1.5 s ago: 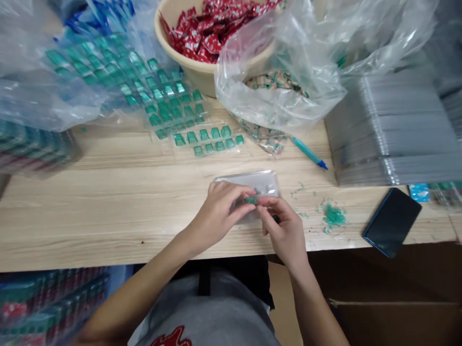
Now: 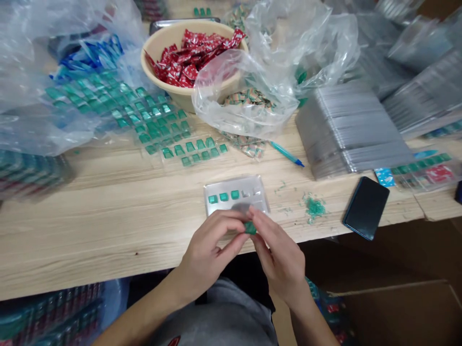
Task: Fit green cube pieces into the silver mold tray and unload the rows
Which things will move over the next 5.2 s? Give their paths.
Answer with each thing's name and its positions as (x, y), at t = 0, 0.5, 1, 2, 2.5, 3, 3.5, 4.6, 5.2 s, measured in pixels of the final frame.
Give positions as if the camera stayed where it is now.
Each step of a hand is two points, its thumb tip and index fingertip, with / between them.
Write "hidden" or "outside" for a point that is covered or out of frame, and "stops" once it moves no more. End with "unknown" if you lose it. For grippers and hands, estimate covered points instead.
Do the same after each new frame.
green translucent cube: (250, 228) (242, 229) (245, 191) stops
green translucent cube: hidden hidden hidden hidden hidden hidden (223, 186) (234, 242) (255, 189)
left hand: (243, 228)/(247, 231) (231, 231)/(236, 225) (223, 220)/(226, 222) (208, 220)/(216, 223) (202, 211)/(208, 211) (209, 219)/(216, 218) (210, 194)/(218, 173) (228, 237)/(227, 235) (231, 220)/(228, 227)
right hand: (255, 238)/(252, 218) (247, 238)/(235, 222) (246, 193)/(240, 188) outside/(265, 40) unknown

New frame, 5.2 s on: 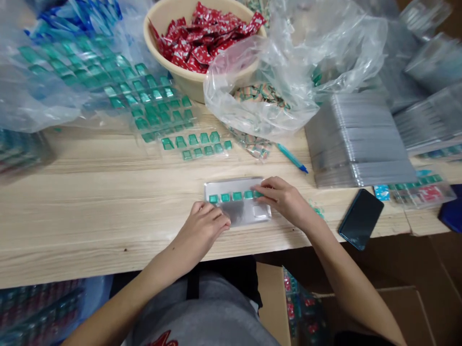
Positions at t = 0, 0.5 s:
right hand: (256, 197)/(249, 192) (270, 204)/(273, 178)

